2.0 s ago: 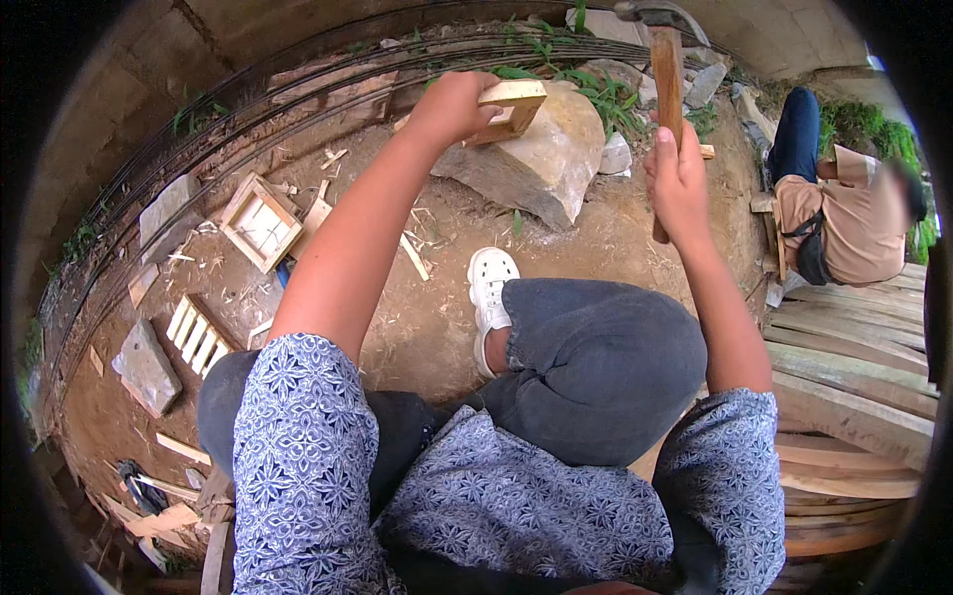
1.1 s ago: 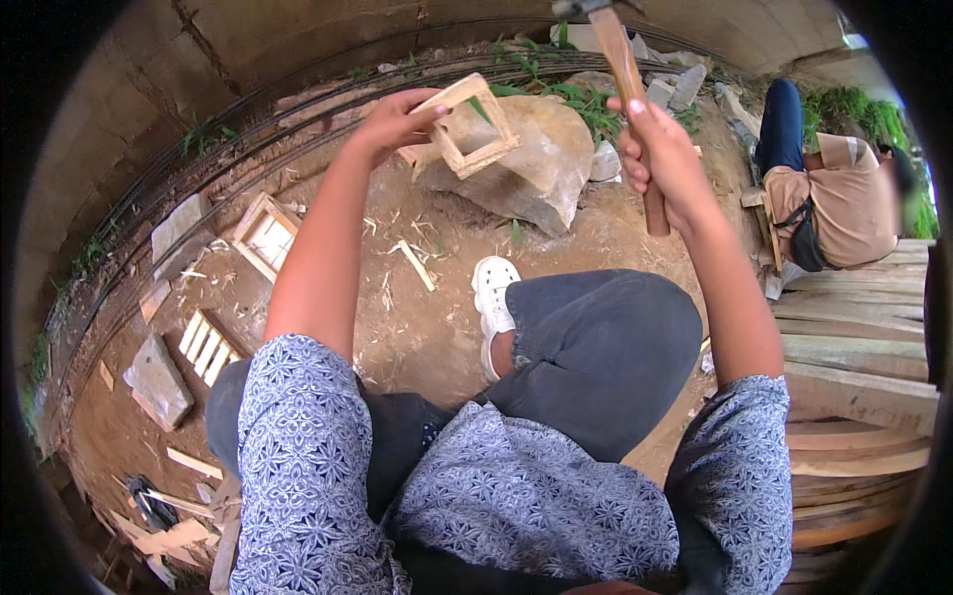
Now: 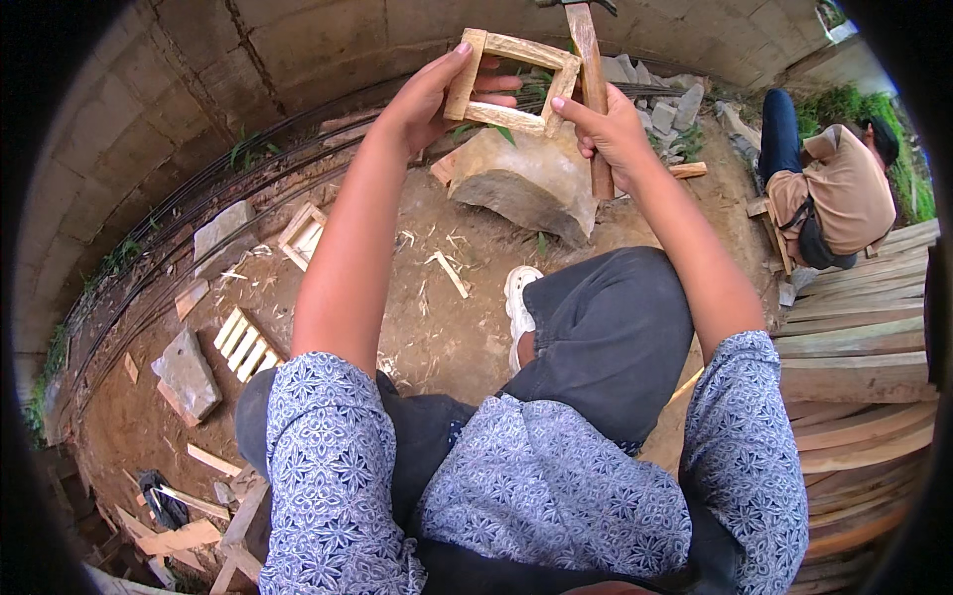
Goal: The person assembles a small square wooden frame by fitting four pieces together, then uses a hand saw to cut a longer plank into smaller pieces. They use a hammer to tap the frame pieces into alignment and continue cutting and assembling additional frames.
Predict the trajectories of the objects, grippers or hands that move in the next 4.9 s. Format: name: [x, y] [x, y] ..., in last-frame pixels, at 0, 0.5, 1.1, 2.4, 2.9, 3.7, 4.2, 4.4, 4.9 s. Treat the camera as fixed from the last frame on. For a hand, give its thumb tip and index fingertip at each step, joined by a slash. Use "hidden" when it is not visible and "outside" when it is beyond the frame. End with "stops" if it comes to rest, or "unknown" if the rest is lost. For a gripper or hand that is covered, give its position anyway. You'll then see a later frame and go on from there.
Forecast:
small square wooden frame: [512, 83] [535, 84] [551, 71] [552, 57] [558, 60] [548, 69] [402, 249] [425, 255] [437, 251]
claw hammer with wooden handle: [593, 77] [617, 82] [633, 82] [637, 82] [636, 85] [631, 86] [599, 94] [551, 103] [495, 97]
left hand: [467, 46]/[498, 64] [481, 39]/[523, 68] [463, 22]/[518, 40] [552, 91]/[493, 18] [554, 108]/[549, 88] [483, 30]/[520, 46] [398, 220]/[381, 235] [426, 242]/[400, 232] [431, 252]/[417, 247]
right hand: [555, 103]/[568, 98] [576, 104]/[594, 93] [590, 100]/[608, 102] [595, 93]/[608, 86] [598, 93]/[607, 88] [597, 98]/[597, 92] [588, 103]/[581, 111] [550, 119]/[543, 121] [506, 119]/[498, 116]

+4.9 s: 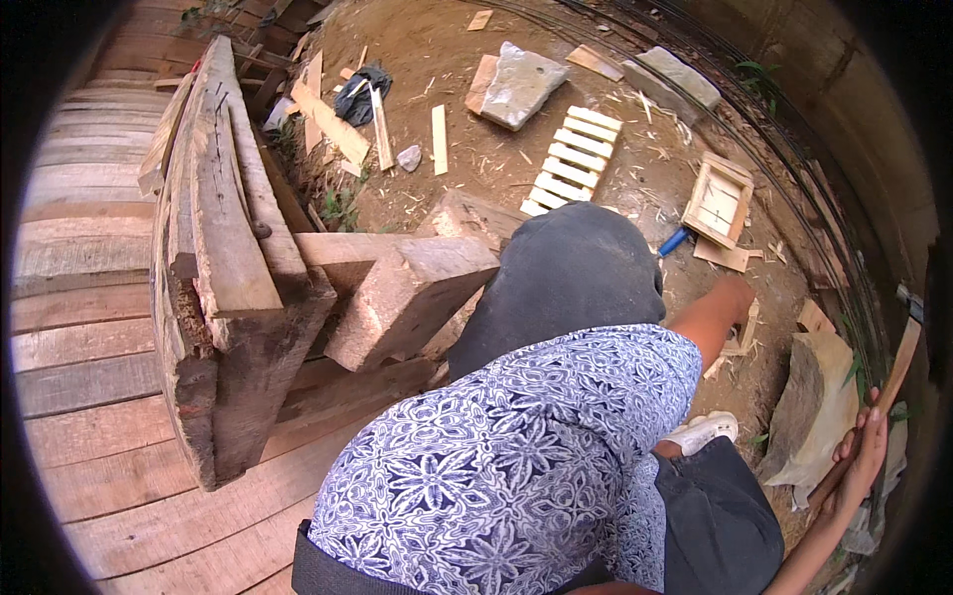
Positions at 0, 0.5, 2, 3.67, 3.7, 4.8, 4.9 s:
small square wooden frame: [740, 329] [748, 330] [723, 327] [351, 462] [357, 464] outside outside
claw hammer with wooden handle: [890, 387] [890, 371] [829, 387] hidden hidden hidden hidden
left hand: [739, 323]/[738, 305] [741, 337]/[741, 305] [752, 309]/[733, 288] [248, 452]/[347, 437] [258, 459]/[353, 444] outside outside
right hand: [876, 407]/[875, 389] [880, 383]/[876, 367] [834, 389]/[822, 380] unknown

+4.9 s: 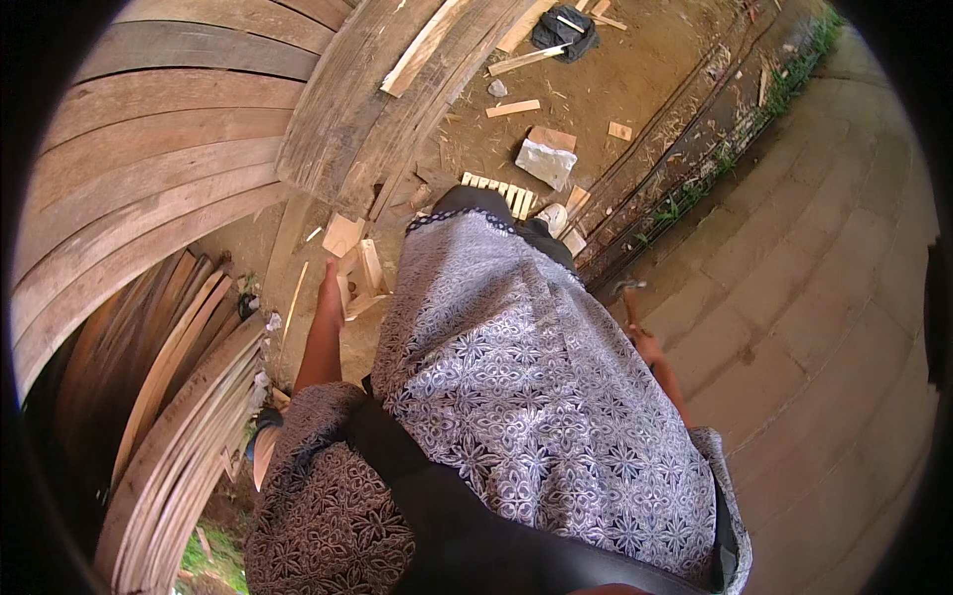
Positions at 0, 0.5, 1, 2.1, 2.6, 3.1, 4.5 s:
small square wooden frame: [362, 280] [353, 201] [344, 101] [571, 210] [521, 129] [646, 160] [648, 124]
claw hammer with wooden handle: [633, 315] [679, 136] outside outside outside stops
left hand: [328, 258]/[351, 268] [319, 193]/[346, 192] [305, 93]/[329, 103] [531, 232]/[555, 219] [482, 159]/[504, 152] [642, 201]/[645, 187] [661, 138]/[658, 149]
right hand: [629, 322]/[630, 340] [669, 154]/[669, 167] [623, 17]/[633, 30] outside outside [601, 8]/[598, 15] [566, 48]/[555, 42]

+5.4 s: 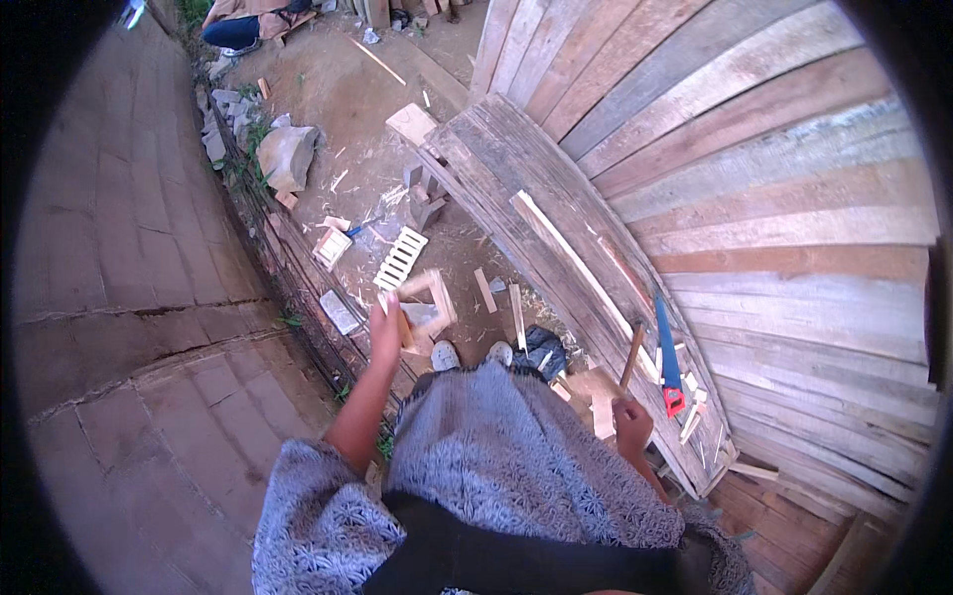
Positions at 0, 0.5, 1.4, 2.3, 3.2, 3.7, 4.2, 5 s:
small square wooden frame: [423, 309] [517, 271] [534, 350] [507, 310] [555, 312] [541, 312] [541, 311] hidden
long thin wide wooden plank: [599, 390] [643, 400] [595, 395] [552, 364] [587, 392] [583, 386] [592, 383] [618, 339]
left hand: [392, 296]/[399, 303] [461, 221]/[493, 252] [571, 336]/[555, 312] [521, 339]/[526, 306] [528, 347]/[540, 304] [520, 344]/[522, 307] [515, 335]/[522, 312] [479, 237]/[485, 239]
right hand: [614, 404]/[619, 400] [700, 422]/[704, 408] [584, 353]/[585, 298] [575, 359]/[578, 368] [604, 385]/[614, 398] [600, 376]/[614, 388] [614, 366]/[614, 362] [615, 369]/[618, 370]

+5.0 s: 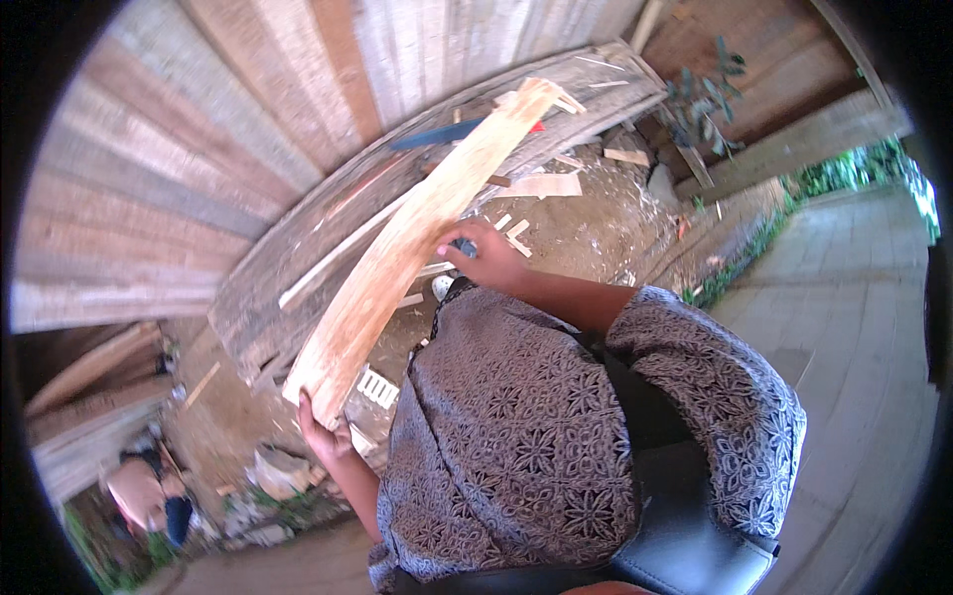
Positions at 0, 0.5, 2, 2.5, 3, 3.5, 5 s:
long thin wide wooden plank: [417, 231] [422, 244] [442, 228] [420, 237] [400, 199] [429, 172] [297, 260]
left hand: [300, 395]/[307, 379] [300, 389]/[307, 379] [293, 373]/[308, 376] [286, 362]/[300, 361] [281, 314]/[301, 314] [278, 338]/[267, 326] [218, 349]/[192, 327]
right hand: [442, 252]/[447, 243] [432, 240]/[430, 263] [450, 221]/[447, 251] [444, 220]/[454, 227] [456, 146]/[462, 162] [490, 128]/[464, 134] [435, 143]/[412, 164]

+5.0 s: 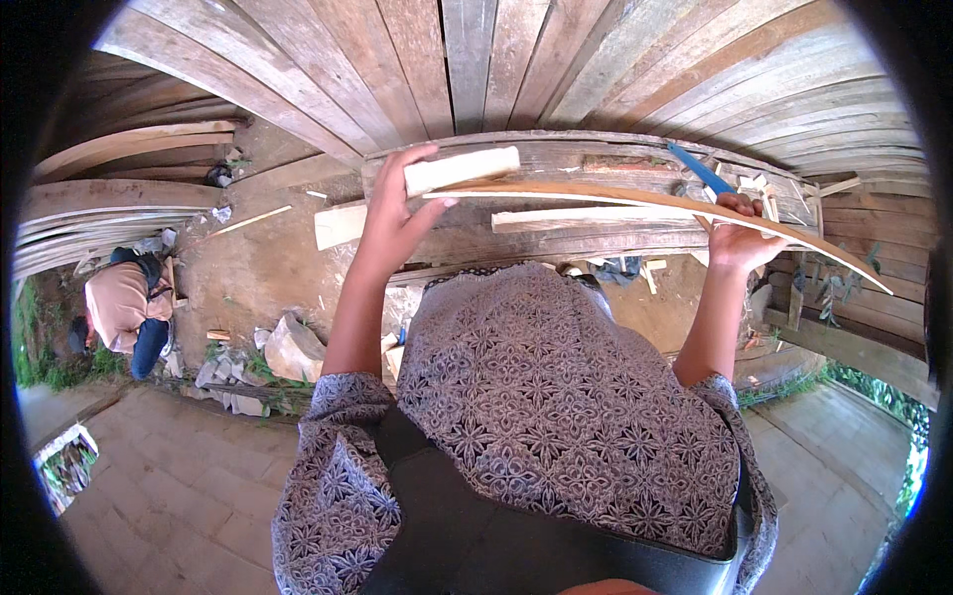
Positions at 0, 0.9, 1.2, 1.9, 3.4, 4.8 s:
small square wooden frame: [462, 170] [461, 184] [422, 227] [384, 172] hidden hidden
long thin wide wooden plank: [663, 202] [756, 82] [555, 172] [535, 195] [566, 220] [566, 222]
left hand: [446, 199]/[429, 149] [374, 139]/[439, 159] [321, 171]/[372, 161] [360, 189]/[372, 185] [364, 202]/[412, 175] [401, 218]/[405, 225]
right hand: [791, 221]/[760, 211] [798, 231]/[803, 217] [740, 238]/[749, 216] [729, 205]/[745, 207] [735, 209]/[751, 220] [669, 193]/[690, 192]

